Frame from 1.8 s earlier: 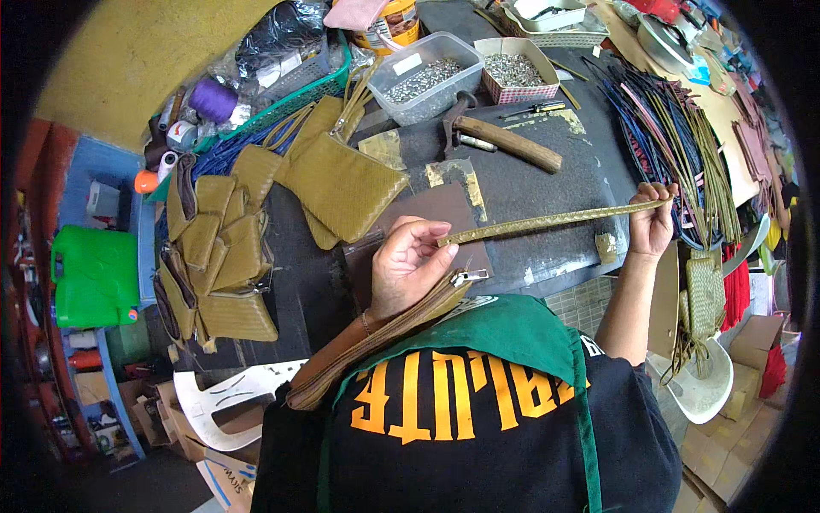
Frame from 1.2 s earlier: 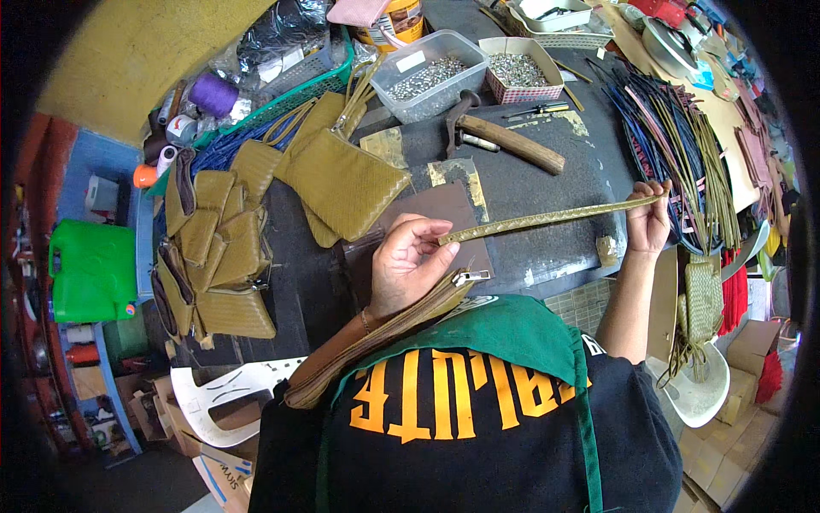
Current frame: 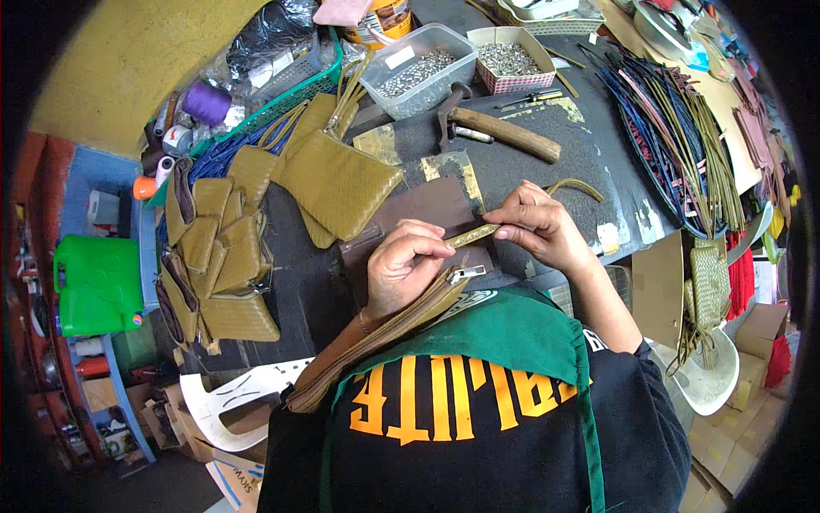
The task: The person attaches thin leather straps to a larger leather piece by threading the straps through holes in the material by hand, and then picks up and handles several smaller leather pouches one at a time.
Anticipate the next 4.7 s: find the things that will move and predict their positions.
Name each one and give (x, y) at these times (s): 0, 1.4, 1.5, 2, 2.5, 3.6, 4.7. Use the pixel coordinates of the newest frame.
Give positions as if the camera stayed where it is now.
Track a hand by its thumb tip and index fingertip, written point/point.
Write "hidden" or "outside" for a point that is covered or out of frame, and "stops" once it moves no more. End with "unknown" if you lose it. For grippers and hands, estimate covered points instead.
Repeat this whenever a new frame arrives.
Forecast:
thin olive leather strap: (548, 192) (545, 141) (545, 141) (545, 141) (508, 154) (501, 156) (538, 171)
olive woven leather zip pouch: (378, 340) (379, 338) (379, 337) (380, 336) (380, 342) (383, 336) (383, 357)
left hand: (442, 252)/(445, 251) (459, 246)/(464, 225) (459, 246)/(464, 225) (456, 245)/(462, 221) (448, 235)/(472, 228) (467, 239)/(472, 228) (471, 275)/(482, 273)
right hand: (498, 236)/(490, 220) (501, 207)/(489, 196) (498, 204)/(486, 193) (494, 203)/(481, 190) (487, 182)/(477, 174) (496, 182)/(491, 174) (518, 218)/(518, 196)

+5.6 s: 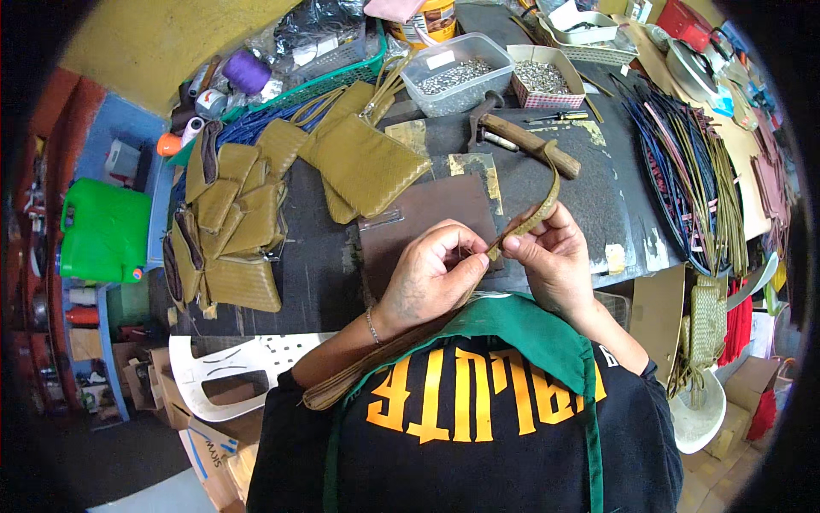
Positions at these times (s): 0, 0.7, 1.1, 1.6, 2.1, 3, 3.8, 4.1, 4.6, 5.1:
thin olive leather strap: (552, 190) (564, 193) (562, 190) (517, 187) (509, 182) (516, 189) (513, 189) (515, 185) (519, 182) (512, 195)
olive woven leather zip pouch: (382, 358) (382, 359) (379, 357) (373, 339) (352, 339) (356, 331) (384, 355) (383, 357) (386, 350) (362, 350)
left hand: (483, 260)/(483, 255) (484, 262)/(482, 253) (492, 261)/(487, 255) (479, 256)/(479, 263) (484, 246)/(484, 257) (478, 254)/(485, 261) (485, 256)/(480, 253) (488, 262)/(484, 251) (499, 266)/(488, 259) (476, 271)/(466, 267)
right hand: (512, 244)/(524, 217) (513, 245)/(526, 222) (510, 244)/(522, 215) (551, 112)/(559, 119) (547, 102)/(549, 100) (553, 77)/(556, 78) (503, 259)/(497, 248) (504, 253)/(511, 239) (518, 250)/(517, 215) (542, 124)/(547, 112)

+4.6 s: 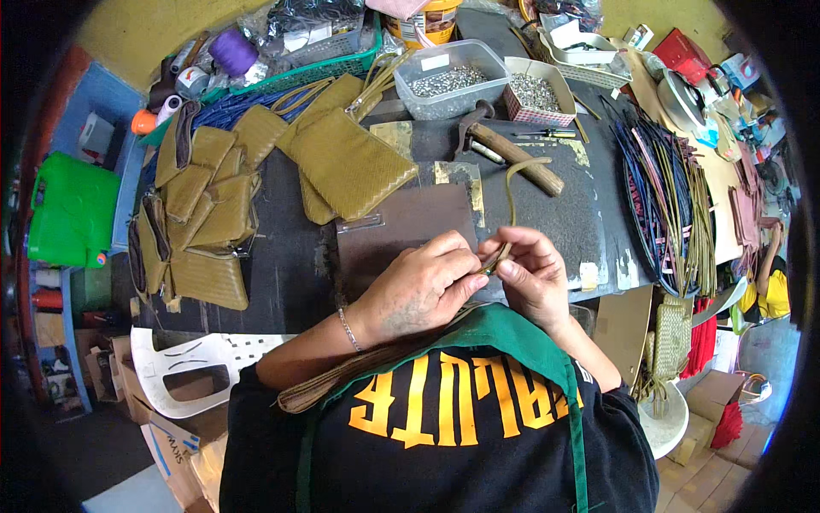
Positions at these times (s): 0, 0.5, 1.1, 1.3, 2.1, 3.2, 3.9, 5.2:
thin olive leather strap: (510, 199) (501, 211) (485, 198) (487, 205) (460, 197) (512, 237) (508, 212) (586, 308)
olive woven leather zip pouch: (365, 362) (339, 361) (315, 353) (320, 361) (332, 359) (336, 373) (336, 363) (347, 378)
small silver rivet cap: hidden hidden hidden hidden hidden (587, 216) (526, 237) (526, 237)
left hand: (483, 281)/(472, 273) (458, 284)/(448, 280) (441, 276)/(448, 261) (445, 280)/(448, 263) (424, 264)/(414, 262) (440, 305)/(437, 295) (443, 297)/(435, 291) (442, 313)/(438, 301)
right hand: (503, 266)/(505, 231) (531, 139)/(538, 127) (453, 111)/(460, 106) (453, 106)/(461, 103) (488, 267)/(484, 258) (592, 223)/(582, 218) (530, 212)/(543, 185) (474, 301)/(468, 288)

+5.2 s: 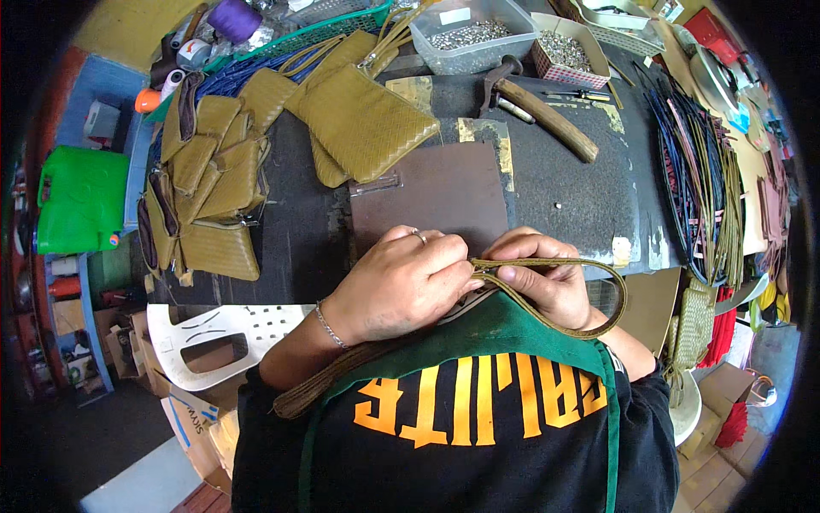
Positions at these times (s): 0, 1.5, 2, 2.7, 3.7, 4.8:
thin olive leather strap: (623, 292) (623, 303) (621, 340) (617, 348) (638, 317) (631, 307)
left hand: (465, 288)/(461, 274) (476, 275)/(471, 259) (467, 295)/(479, 274) (467, 293)/(480, 278) (479, 304)/(492, 292) (480, 311)/(486, 297)
right hand: (501, 275)/(495, 260) (486, 269)/(491, 250) (503, 297)/(503, 275) (509, 311)/(501, 287) (550, 223)/(550, 219) (515, 308)/(507, 296)

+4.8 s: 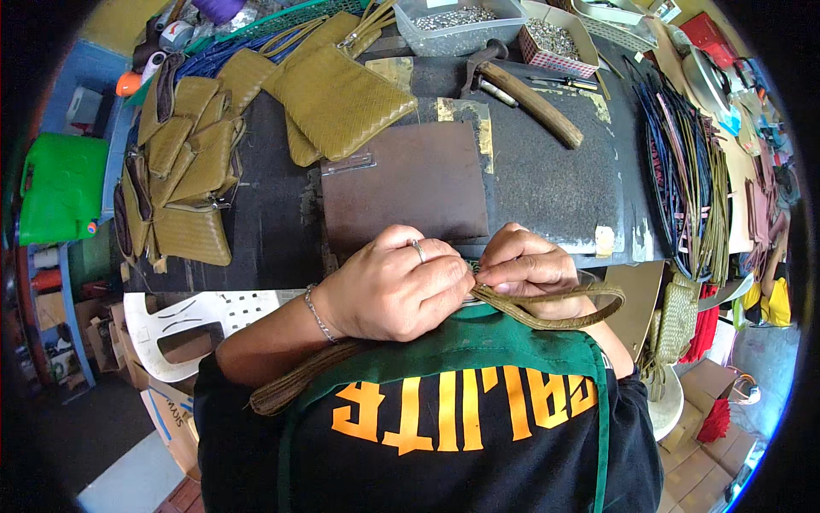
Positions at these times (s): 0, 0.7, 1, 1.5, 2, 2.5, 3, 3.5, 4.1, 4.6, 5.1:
thin olive leather strap: (618, 296) (621, 224) (618, 200) (586, 166) (581, 160) (594, 159) (621, 217) (597, 177) (614, 215) (596, 184) (455, 9)
olive woven leather zip pouch: (336, 357) (343, 342) (342, 344) (352, 335) (344, 331) (345, 331) (344, 333) (343, 330) (343, 335) (356, 333) (319, 244)
left hand: (455, 297)/(462, 282) (448, 277)/(449, 246) (460, 276)/(458, 211) (466, 256)/(465, 219) (463, 244)/(466, 236) (465, 236)/(470, 242) (470, 241)/(473, 247) (470, 244)/(471, 254) (454, 256)/(450, 242) (491, 270)/(488, 213) (245, 293)/(313, 189)
right hand: (493, 294)/(484, 282) (466, 269)/(469, 247) (465, 260)/(465, 241) (472, 245)/(467, 232) (480, 246)/(483, 201) (490, 248)/(496, 225) (487, 253)/(494, 246) (491, 245)/(500, 233) (472, 253)/(465, 231) (475, 249)/(475, 234) (412, 50)/(413, 56)

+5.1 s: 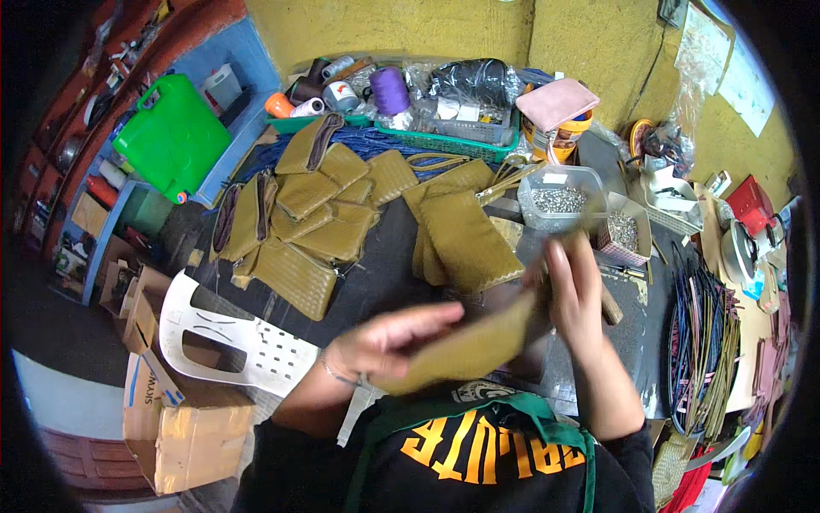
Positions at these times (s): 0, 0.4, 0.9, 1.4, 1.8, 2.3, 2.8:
thin olive leather strap: (583, 224) (455, 160) (450, 152) (438, 164) stops
olive woven leather zip pouch: (461, 349) (468, 255) (472, 215) (459, 211) stops
olive woven leather zip pouch: (306, 144) (306, 144) (306, 144) (312, 143) (529, 217) (507, 325) (531, 336)
left hand: (402, 358)/(454, 309) (434, 261)/(414, 244) (452, 238)/(447, 223) (330, 167)/(316, 162) (466, 274)/(469, 253) (524, 278)/(528, 246) (536, 276)/(537, 261)
right hand: (553, 249)/(550, 249) (496, 248)/(513, 224) (499, 224)/(517, 199) (519, 315)/(524, 295) (571, 271)/(541, 256) (528, 310)/(523, 281) (561, 283)/(560, 268)

